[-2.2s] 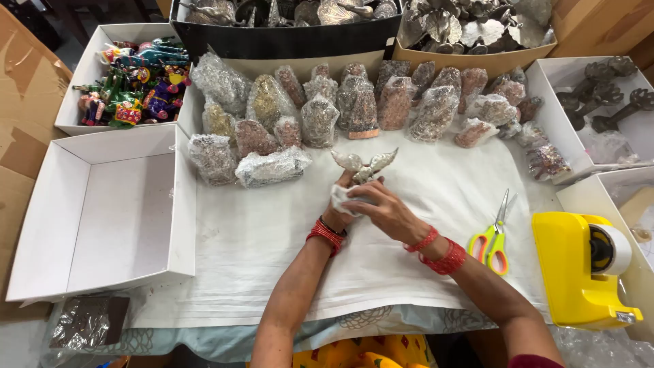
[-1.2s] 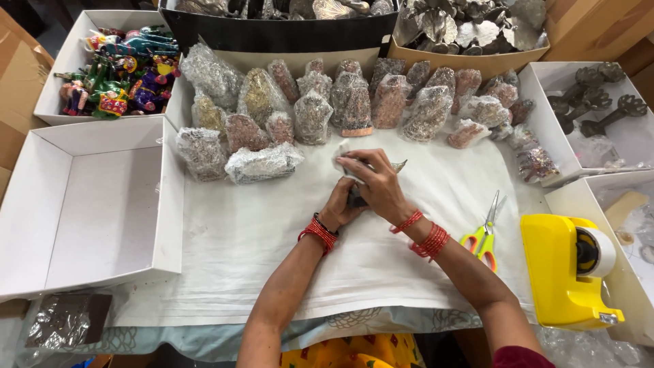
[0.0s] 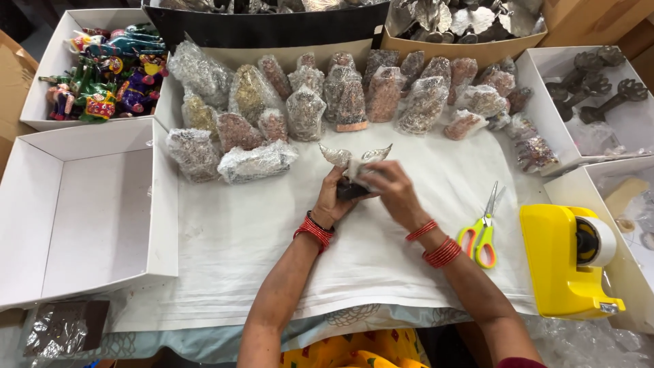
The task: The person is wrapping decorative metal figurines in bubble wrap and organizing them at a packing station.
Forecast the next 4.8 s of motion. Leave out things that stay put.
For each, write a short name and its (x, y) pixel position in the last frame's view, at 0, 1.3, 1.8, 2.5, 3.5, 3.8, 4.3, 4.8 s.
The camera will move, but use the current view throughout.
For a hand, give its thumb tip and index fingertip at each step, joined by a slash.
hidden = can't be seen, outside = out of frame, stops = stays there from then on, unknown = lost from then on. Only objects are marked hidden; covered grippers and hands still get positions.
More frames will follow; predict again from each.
silver winged figurine on black base: (354, 174) (342, 169) (336, 158) (352, 178) stops
small grey-white wiping cloth: (362, 174) (359, 180) (406, 170) (513, 187) (530, 196) stops
small clear plastic wrap piece: hidden hidden hidden hidden hidden (620, 354) (463, 216) (443, 190)
left hand: (341, 162)/(358, 161) (331, 153)/(357, 155) (331, 155)/(321, 141) (372, 220)/(351, 183) (419, 307)/(425, 301) (425, 302)/(432, 295) (419, 200)/(429, 175) (417, 194)/(416, 177)
right hand: (370, 181)/(360, 175) (378, 187)/(363, 180) (407, 175)/(405, 163) (504, 195)/(508, 181) (568, 356)/(566, 350) outside (529, 223)/(546, 208) (485, 205)/(491, 188)

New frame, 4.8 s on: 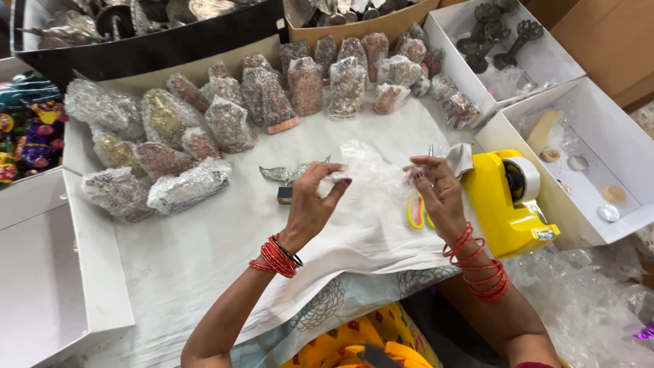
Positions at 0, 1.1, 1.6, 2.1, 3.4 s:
small clear plastic wrap piece: (374, 174) (278, 113) (282, 103) (652, 287) hidden
left hand: (350, 184)/(345, 168) (272, 133)/(260, 94) (296, 125)/(261, 97) (387, 249)/(405, 225) (354, 247)/(363, 232)
right hand: (416, 177)/(419, 160) (313, 106)/(314, 102) (330, 103)/(333, 101) outside (519, 278)/(540, 251)

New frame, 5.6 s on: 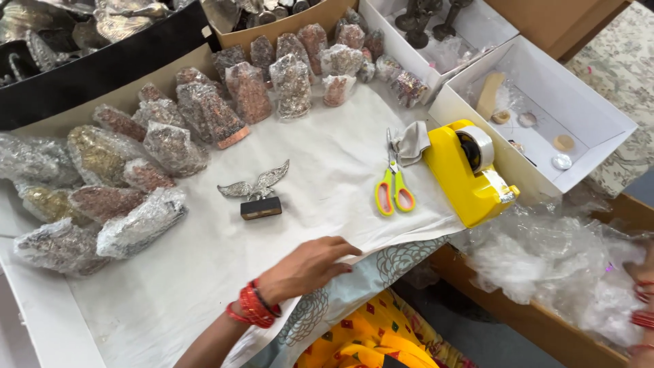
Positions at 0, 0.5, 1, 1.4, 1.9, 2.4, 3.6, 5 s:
large bubble wrap sheet: hidden hidden (630, 240) (509, 228) (269, 146) (277, 137) (270, 124) (301, 96)
left hand: (353, 271)/(359, 255) (488, 343)/(497, 282) (474, 262)/(476, 247) (477, 289)/(486, 266) (236, 242)/(209, 220) (263, 173)/(237, 112) (196, 175)/(194, 122) (243, 128)/(253, 116)

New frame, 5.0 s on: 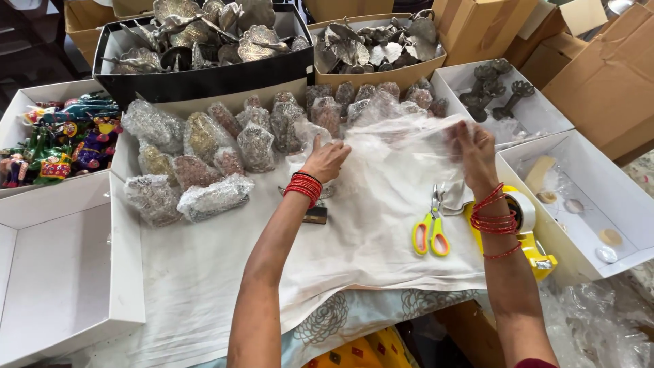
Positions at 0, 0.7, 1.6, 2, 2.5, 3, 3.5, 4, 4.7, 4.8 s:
large bubble wrap sheet: (393, 148) (366, 124) (288, 168) (211, 157) (347, 177) (351, 182) (343, 174) (349, 169) (339, 166) (340, 169)
left hand: (333, 161)/(344, 154) (368, 261)/(360, 231) (278, 172)/(273, 167) (271, 183)/(238, 170) (341, 210)/(327, 180) (322, 202)/(313, 162) (333, 186)/(318, 182) (316, 175)/(314, 192) (329, 181)/(319, 189) (330, 184)/(323, 187)
right hand: (462, 124)/(449, 133) (420, 123)/(404, 129) (340, 194)/(330, 179) (387, 200)/(386, 192) (396, 197)/(378, 188) (386, 181)/(383, 174) (379, 177)/(383, 175) (390, 162)/(395, 162) (359, 166)/(367, 135) (365, 153)/(358, 134)

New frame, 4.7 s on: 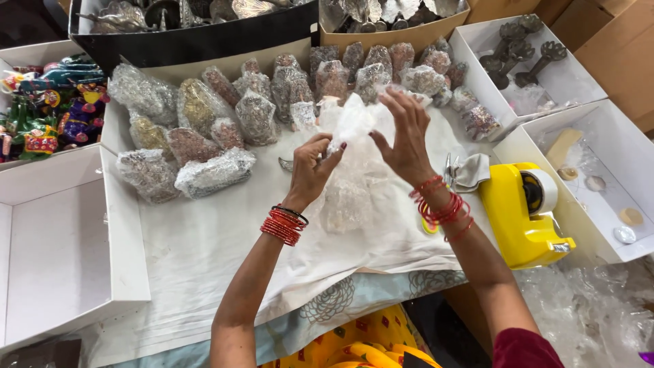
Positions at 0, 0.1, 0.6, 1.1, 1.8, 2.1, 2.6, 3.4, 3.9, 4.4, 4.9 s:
large bubble wrap sheet: (353, 133) (354, 136) (356, 124) (351, 147) (377, 132) (392, 87) (353, 113) (340, 129) (345, 108) (302, 118) (215, 97)
crumpled white plastic sheet: hidden hidden (366, 86) (438, 65) (451, 114) (451, 114) (451, 114) (451, 114) (451, 114) (451, 114) (436, 147)
left hand: (342, 150)/(330, 158) (342, 153)/(335, 156) (300, 135)/(302, 134) (346, 200)/(321, 180) (317, 175)/(314, 168) (335, 168)/(310, 136) (332, 131)/(319, 119) (318, 128)/(326, 126) (303, 127)/(304, 126) (273, 116)/(276, 117) (182, 109)/(187, 116)
right hand: (375, 133)/(386, 98) (382, 119)/(375, 97) (409, 82)/(401, 67) (451, 97)/(445, 74) (410, 123)/(405, 115) (426, 104)/(418, 99) (400, 114)/(394, 120) (334, 118)/(332, 100) (391, 57)/(387, 51) (326, 168)/(365, 110) (390, 130)/(388, 125)

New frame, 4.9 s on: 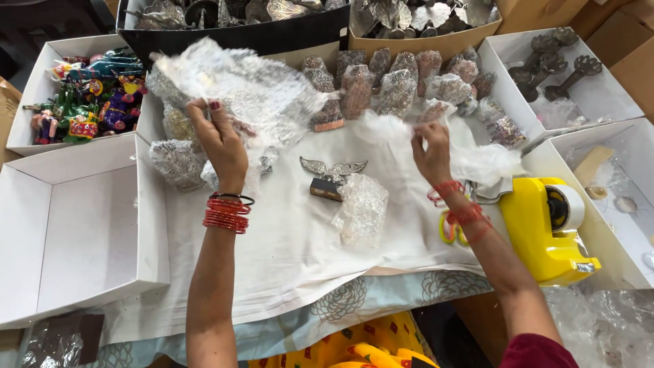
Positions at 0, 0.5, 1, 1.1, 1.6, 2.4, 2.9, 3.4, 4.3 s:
large bubble wrap sheet: (245, 94) (273, 83) (285, 97) (284, 100) (351, 112) (287, 141) (317, 172) (325, 164) (321, 116)
crumpled white plastic sheet: (460, 155) (475, 179) (462, 173) (448, 169) (364, 234) (592, 333) hidden hidden hidden
small bubble wrap piece: (361, 209) (385, 180) (439, 179) (431, 175) (366, 235) hidden hidden hidden hidden
left hand: (215, 104)/(218, 110) (260, 122)/(257, 122) (286, 126)/(285, 127) (290, 127)/(287, 126) (349, 149)/(350, 147) (310, 171)/(303, 168) (291, 161)/(308, 148) (300, 153)/(309, 151) (344, 153)/(327, 127)
right hand: (413, 137)/(411, 131) (388, 201)/(392, 176) (445, 180)/(463, 149) (444, 175)/(459, 149) (388, 219)/(380, 185) (601, 327)/(638, 335) (584, 299)/(619, 288) (609, 292)/(613, 281) (345, 142)/(350, 131)

